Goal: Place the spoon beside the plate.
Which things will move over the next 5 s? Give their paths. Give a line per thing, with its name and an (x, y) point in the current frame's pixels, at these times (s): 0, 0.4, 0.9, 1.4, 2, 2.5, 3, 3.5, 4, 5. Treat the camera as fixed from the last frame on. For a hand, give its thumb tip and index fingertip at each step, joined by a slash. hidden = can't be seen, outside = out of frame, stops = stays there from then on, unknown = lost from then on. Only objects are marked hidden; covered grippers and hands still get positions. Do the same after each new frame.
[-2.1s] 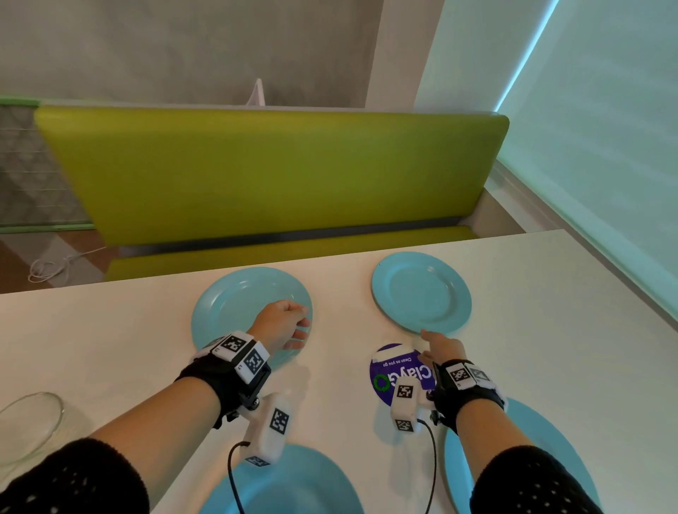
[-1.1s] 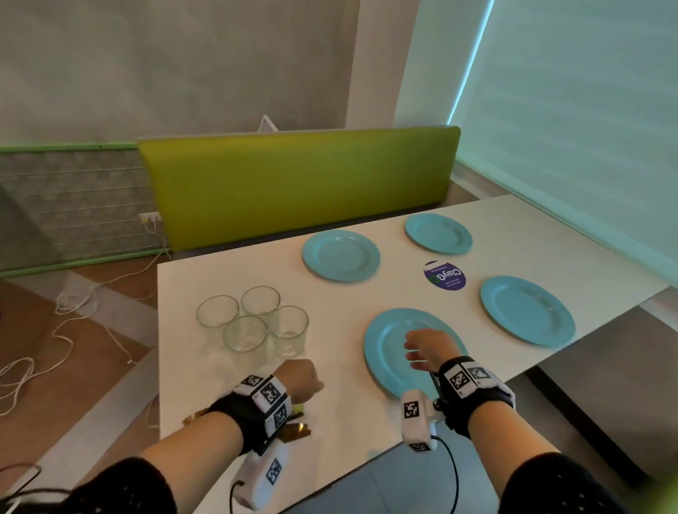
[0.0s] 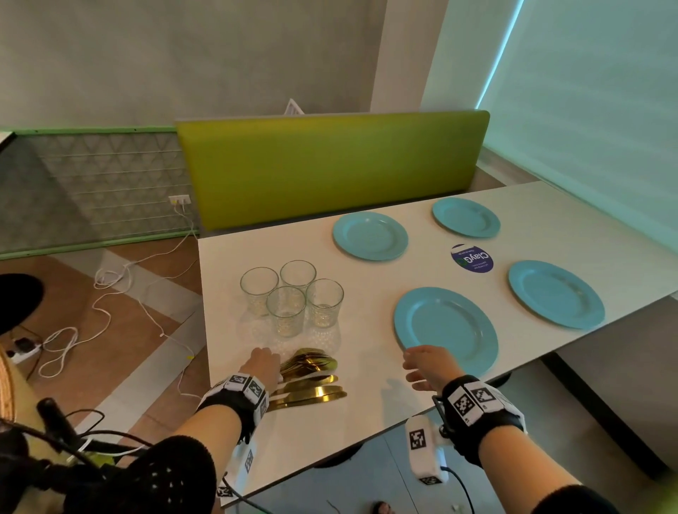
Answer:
bunch of gold spoons and forks: (301, 367) (303, 366) (354, 317) (427, 292) (435, 262) (435, 265) (434, 264) (436, 264) (484, 248) (504, 228)
gold spoon: hidden hidden hidden (441, 295) (499, 299) (491, 320) stops
left hand: (278, 371)/(273, 360) (277, 368)/(281, 357) (343, 333)/(338, 331) (430, 303)/(440, 311) (439, 264)/(445, 268) (438, 267)/(444, 271) (438, 266)/(442, 269) (440, 265)/(444, 269) (488, 248)/(495, 253) (508, 229)/(515, 233)
right hand: (407, 356)/(404, 359) (412, 360)/(407, 362) (398, 341)/(395, 344) (438, 299)/(432, 304) (499, 304)/(502, 309) (495, 318)/(495, 325) (498, 318)/(493, 324) (498, 314)/(494, 320) (495, 244)/(491, 256) (582, 258)/(583, 264)

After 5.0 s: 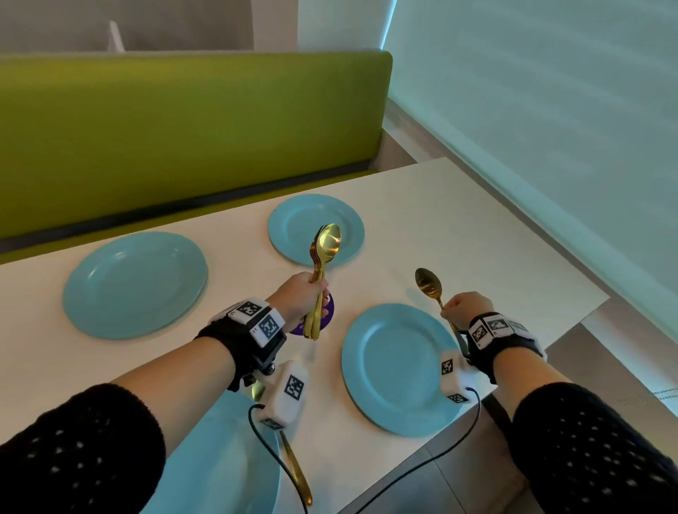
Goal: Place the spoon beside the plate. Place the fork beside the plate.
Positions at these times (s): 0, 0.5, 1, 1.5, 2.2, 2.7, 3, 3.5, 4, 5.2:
bunch of gold spoons and forks: (320, 276) (324, 275) (337, 276) (334, 276) (293, 280) (236, 298) (217, 250) (239, 226) (249, 226) (227, 226)
gold spoon: (443, 307) (448, 321) (445, 323) (444, 324) (444, 319) stops
gold spoon: hidden hidden hidden hidden (308, 281) (288, 280) (335, 195) (362, 202) (359, 211) (358, 214)
left hand: (324, 279)/(328, 290) (328, 277)/(333, 285) (340, 278)/(345, 284) (337, 278)/(341, 284) (309, 294)/(312, 297) (240, 318)/(241, 317) (225, 262)/(222, 263) (242, 234)/(243, 234) (253, 233)/(254, 233) (229, 228)/(240, 233)
right hand: (443, 306)/(446, 309) (457, 322)/(457, 326) (456, 325)/(455, 330) (456, 327)/(456, 329) (309, 281)/(298, 281) (289, 273)/(286, 272) (342, 200)/(341, 200) (366, 197)/(371, 201) (363, 215)/(366, 219) (240, 231)/(232, 237)

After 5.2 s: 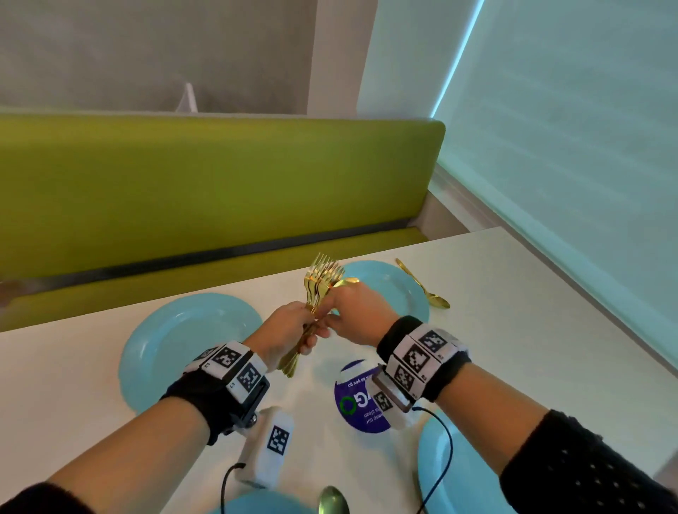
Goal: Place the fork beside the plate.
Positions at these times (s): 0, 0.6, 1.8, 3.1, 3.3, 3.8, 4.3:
bunch of gold spoons and forks: (310, 309) (220, 372) (184, 321) (203, 321) (209, 322) (196, 316) (203, 311)
gold spoon: (326, 302) (219, 414) (263, 324) (262, 333) stops
gold fork: hidden hidden hidden (211, 342) (235, 333) (322, 319) (316, 311)
left hand: (312, 311)/(325, 319) (214, 389)/(229, 399) (189, 322)/(196, 323) (206, 327)/(215, 334) (210, 325)/(219, 329) (196, 318)/(204, 321) (202, 312)/(210, 316)
right hand: (323, 315)/(311, 318) (243, 384)/(238, 389) (271, 319)/(282, 329) (220, 328)/(219, 328) (236, 324)/(236, 329) (320, 323)/(329, 320) (315, 316)/(327, 317)

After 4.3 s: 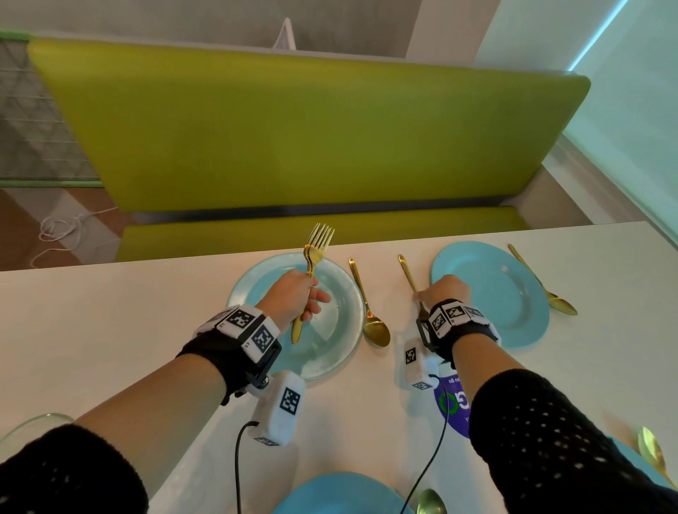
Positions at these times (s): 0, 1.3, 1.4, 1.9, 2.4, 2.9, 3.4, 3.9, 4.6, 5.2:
bunch of gold spoons and forks: (309, 276) (270, 319) (252, 332) (124, 307) (118, 296) (131, 290) (134, 294) (131, 299) (206, 384) hidden
gold fork: hidden (300, 331) (270, 349) (258, 343) (215, 343) (212, 326) (219, 317) stops
gold fork: hidden hidden hidden hidden hidden hidden hidden hidden (226, 389) outside
gold fork: hidden hidden hidden hidden hidden hidden hidden hidden (206, 384) (354, 512)
left hand: (308, 277)/(317, 282) (287, 333)/(286, 342) (269, 351)/(270, 357) (130, 310)/(143, 313) (119, 296)/(135, 300) (132, 288)/(145, 293) (135, 294)/(147, 298) (131, 295)/(146, 300) (227, 389)/(223, 416) (357, 512)/outside
right hand: (414, 297)/(431, 301) (292, 331)/(288, 323) (272, 349)/(268, 343) (249, 350)/(257, 344) (201, 349)/(232, 347) (216, 338)/(227, 336) (218, 328)/(233, 328) (213, 324)/(236, 324) (230, 373)/(226, 391) outside

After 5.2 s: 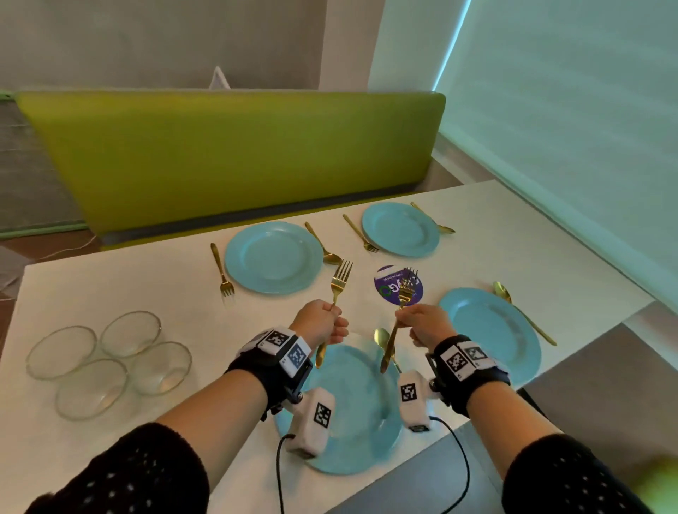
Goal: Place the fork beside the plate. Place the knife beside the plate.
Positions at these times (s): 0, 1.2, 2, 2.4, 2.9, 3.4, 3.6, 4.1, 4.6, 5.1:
gold fork: (397, 318) (441, 351) (445, 357) stops
gold fork: (333, 307) (371, 329) (358, 354) (272, 421) (230, 458) (241, 445) (249, 437) (253, 436) (227, 439) (225, 426)
left hand: (335, 312)/(341, 315) (365, 326)/(369, 328) (352, 365)/(360, 354) (284, 426)/(286, 405) (175, 441)/(175, 437) (174, 450)/(176, 441) (164, 458)/(165, 448) (139, 495)/(128, 443) (74, 510)/(86, 493) outside/(77, 499)
right hand: (396, 311)/(397, 319) (437, 349)/(455, 347) (358, 349)/(361, 367) (280, 408)/(279, 418) (245, 441)/(258, 438) (254, 434)/(280, 429) (264, 430)/(292, 422) (266, 426)/(300, 420) (241, 427)/(253, 436) (208, 453)/(221, 457)

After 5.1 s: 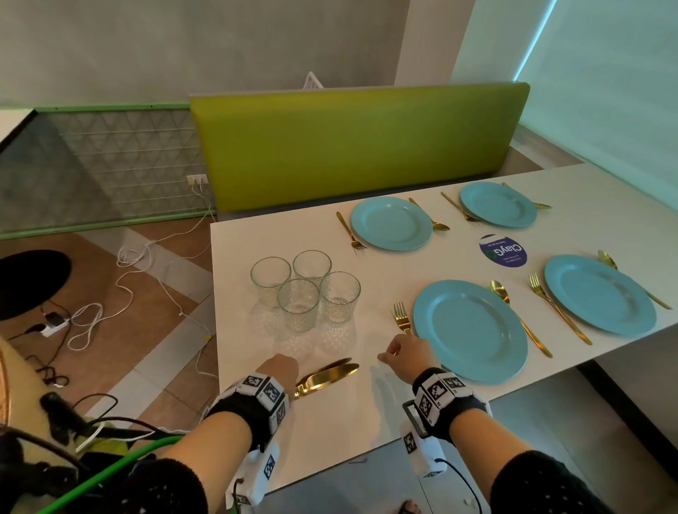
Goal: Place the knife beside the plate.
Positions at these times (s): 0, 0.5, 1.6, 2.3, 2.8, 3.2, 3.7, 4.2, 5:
bunch of gold knives: (312, 382) (316, 371) (382, 327) (374, 302) (377, 300) (379, 300) (376, 301) (391, 297) (475, 277)
gold knife: hidden hidden (404, 326) (399, 343) (402, 345) (402, 342) (403, 340) (411, 353) (411, 353)
left hand: (289, 391)/(287, 375) (295, 384)/(294, 374) (389, 336)/(388, 341) (375, 308)/(379, 310) (378, 305)/(378, 305) (380, 304)/(375, 299) (376, 307)/(374, 302) (391, 306)/(389, 301) (474, 295)/(478, 300)
right hand: (379, 352)/(391, 354) (373, 359)/(382, 361) (392, 336)/(391, 341) (400, 349)/(402, 354) (410, 352)/(409, 358) (413, 347)/(409, 354) (414, 348)/(410, 356) (430, 321)/(434, 328) (478, 286)/(480, 294)

